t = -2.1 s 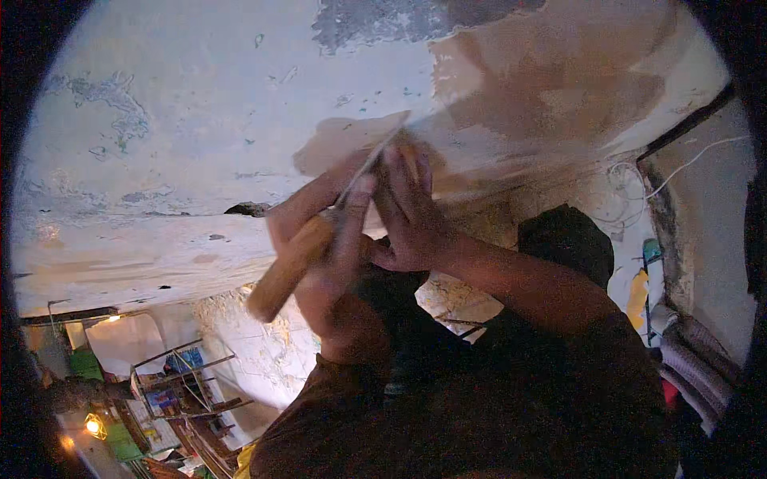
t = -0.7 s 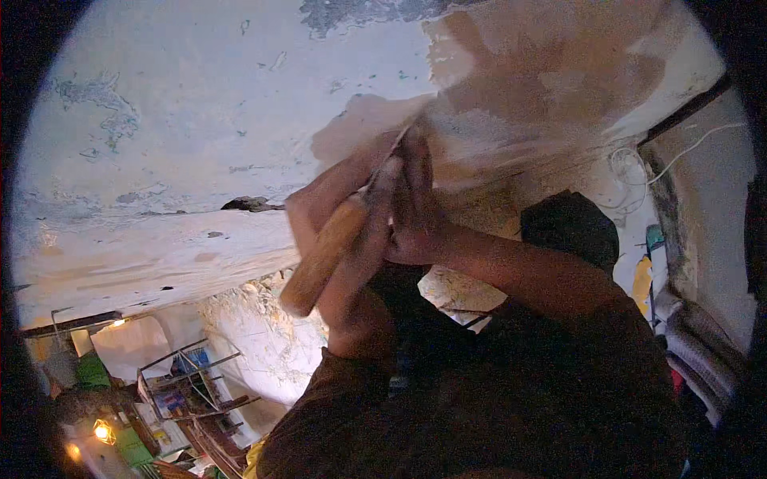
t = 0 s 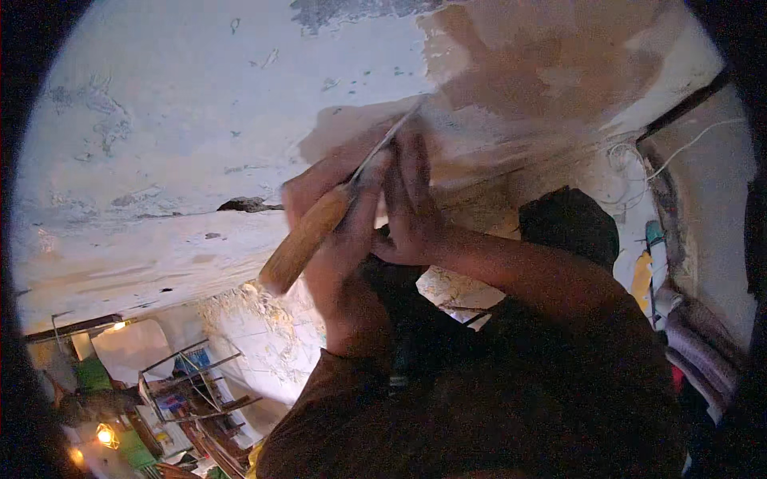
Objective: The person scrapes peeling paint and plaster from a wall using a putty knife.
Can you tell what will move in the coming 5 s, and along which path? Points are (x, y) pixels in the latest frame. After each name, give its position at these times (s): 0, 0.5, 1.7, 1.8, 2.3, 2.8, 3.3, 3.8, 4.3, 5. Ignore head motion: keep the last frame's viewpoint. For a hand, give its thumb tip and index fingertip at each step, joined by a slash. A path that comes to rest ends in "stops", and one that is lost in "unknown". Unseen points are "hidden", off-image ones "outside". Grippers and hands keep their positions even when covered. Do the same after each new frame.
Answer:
putty knife with wooden handle: (345, 190) (354, 203) (362, 202) (359, 200) (353, 206) (362, 204) (365, 197) (361, 197) (356, 198) (376, 191)
left hand: (387, 157)/(386, 128) (384, 162)/(383, 130) (391, 167)/(387, 139) (391, 166)/(387, 138) (389, 173)/(384, 144) (389, 176)/(384, 145) (391, 169)/(388, 146) (392, 159)/(395, 134) unknown
right hand: (355, 224)/(374, 154) (357, 229)/(376, 156) (362, 223)/(381, 162) (362, 220)/(385, 160) (363, 224)/(388, 162) (363, 232)/(380, 169) (364, 227)/(387, 167) (364, 228)/(384, 165) (362, 226)/(387, 165) (354, 218)/(372, 163)

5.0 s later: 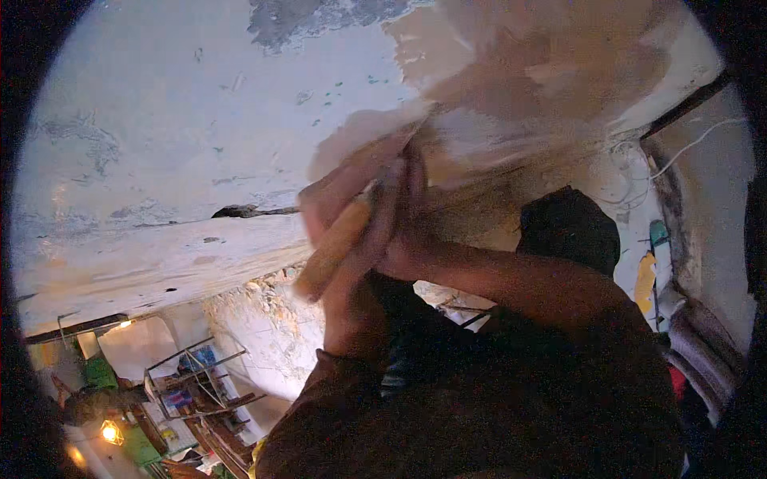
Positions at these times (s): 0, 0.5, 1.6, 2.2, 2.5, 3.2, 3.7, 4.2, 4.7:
putty knife with wooden handle: (366, 198) (365, 209) (495, 254) (420, 219) (422, 176) (411, 200) (410, 200) (410, 199) (404, 199)
left hand: (396, 169)/(395, 142) (378, 198)/(373, 175) (487, 243)/(486, 207) (483, 200)/(461, 184) (473, 176)/(400, 177) (432, 195)/(370, 197) (435, 195)/(376, 191) (434, 199)/(379, 190) (443, 198)/(391, 183)
right hand: (347, 222)/(363, 168) (383, 223)/(380, 182) (480, 240)/(489, 234) (403, 219)/(415, 216) (396, 195)/(409, 193) (399, 197)/(420, 210) (396, 201)/(414, 210) (398, 201)/(410, 207) (389, 207)/(405, 207)

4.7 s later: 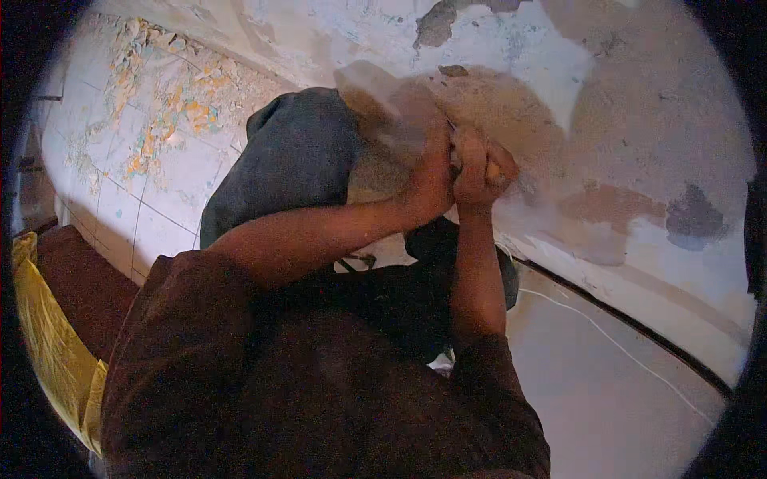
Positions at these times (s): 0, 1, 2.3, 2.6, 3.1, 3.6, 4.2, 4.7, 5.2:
putty knife with wooden handle: (465, 144) (460, 134) (489, 157) (512, 178) (515, 186) (516, 183) (507, 169) (508, 173) (510, 174)
left hand: (472, 173)/(452, 113) (463, 167)/(444, 110) (482, 196)/(474, 131) (491, 214)/(486, 136) (487, 216)/(497, 149) (484, 218)/(494, 148) (501, 220)/(486, 145) (500, 223)/(484, 144) (502, 217)/(484, 139)
right hand: (480, 147)/(472, 155) (473, 133)/(468, 152) (508, 179)/(490, 187) (533, 202)/(515, 217) (533, 182)/(520, 202) (533, 180)/(522, 201) (522, 165)/(516, 177) (519, 167)/(512, 187) (521, 167)/(514, 185)

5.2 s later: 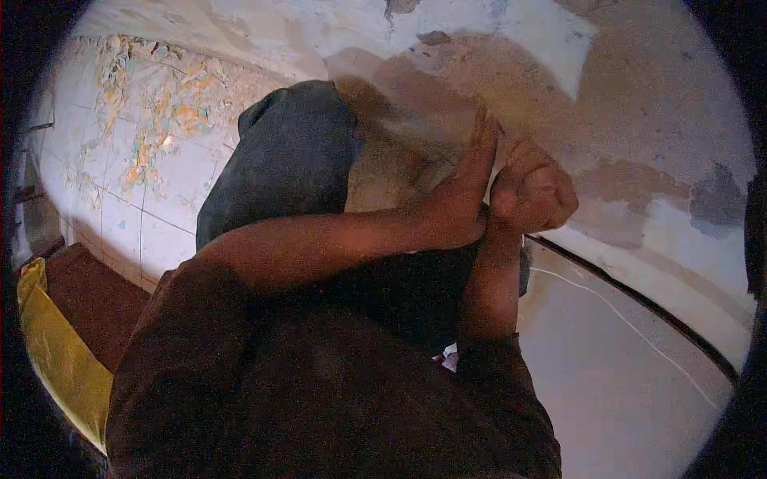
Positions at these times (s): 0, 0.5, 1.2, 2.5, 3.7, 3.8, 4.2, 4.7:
putty knife with wooden handle: (513, 153) (506, 148) (520, 161) (517, 158) (519, 164) (518, 163) (519, 170) (465, 164)
left hand: (506, 201)/(479, 116) (503, 206)/(470, 117) (501, 219)/(491, 130) (499, 222)/(488, 136) unknown
right hand: (524, 145)/(518, 165) (515, 142)/(510, 161) (531, 151)/(520, 177) (535, 156)/(525, 164) (523, 162)/(516, 175) (519, 158)/(510, 174) (525, 157)/(515, 165) (398, 215)/(432, 195)

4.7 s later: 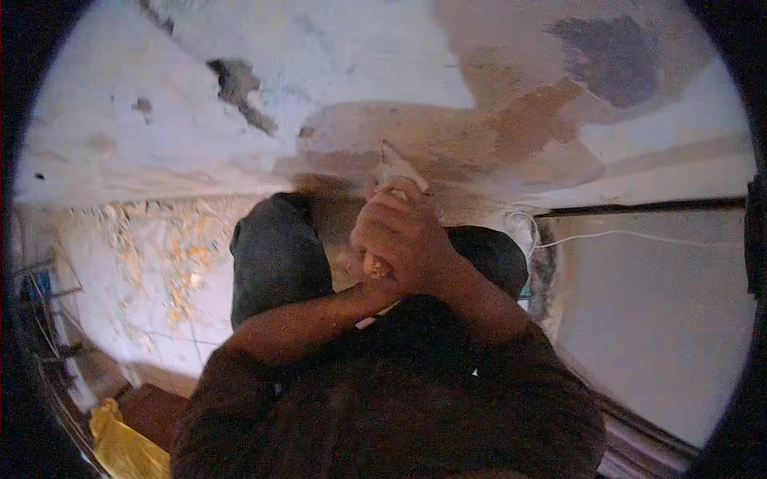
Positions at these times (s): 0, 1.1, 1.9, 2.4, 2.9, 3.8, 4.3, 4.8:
putty knife with wooden handle: (393, 201) (411, 126) (431, 132) (442, 136) (425, 129) (426, 138) (443, 138) (412, 139)
left hand: (426, 225)/(399, 191) (485, 113)/(499, 83) (490, 104)/(502, 74) (500, 106)/(509, 75) (492, 107)/(497, 77) (498, 106)/(496, 76) unknown
right hand: (349, 270)/(366, 243) (425, 121)/(459, 97) (437, 122)/(487, 98) (453, 128)/(505, 102) (442, 130)/(490, 100) (453, 132)/(498, 98) (461, 135)/(511, 103) (449, 138)/(500, 106)

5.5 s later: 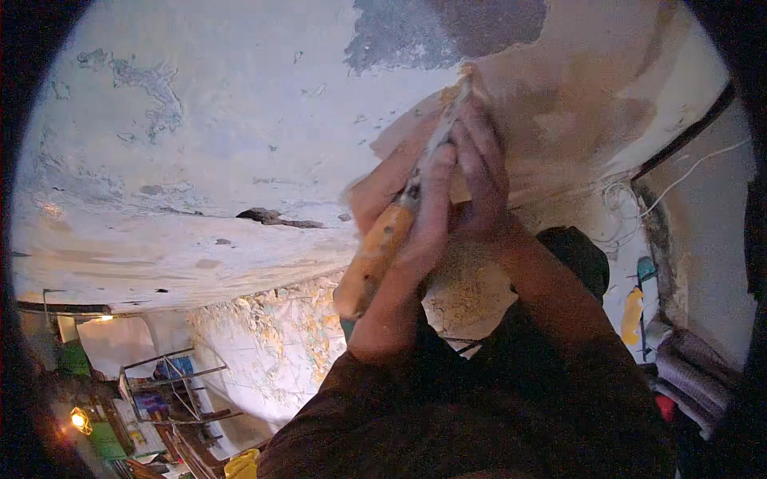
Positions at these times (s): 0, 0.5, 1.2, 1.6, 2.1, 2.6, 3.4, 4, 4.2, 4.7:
putty knife with wooden handle: (409, 199) (384, 205) (390, 205) (395, 201) (397, 200) (413, 188) (486, 157) (392, 202) (404, 203) (374, 182)
right hand: (435, 178)/(444, 131) (432, 179)/(434, 134) (434, 173)/(435, 130) (436, 173)/(439, 126) (436, 172)/(435, 126) (447, 154)/(457, 116) (441, 184)/(465, 131) (424, 169)/(439, 123) (445, 148)/(448, 114) (488, 115)/(503, 62)

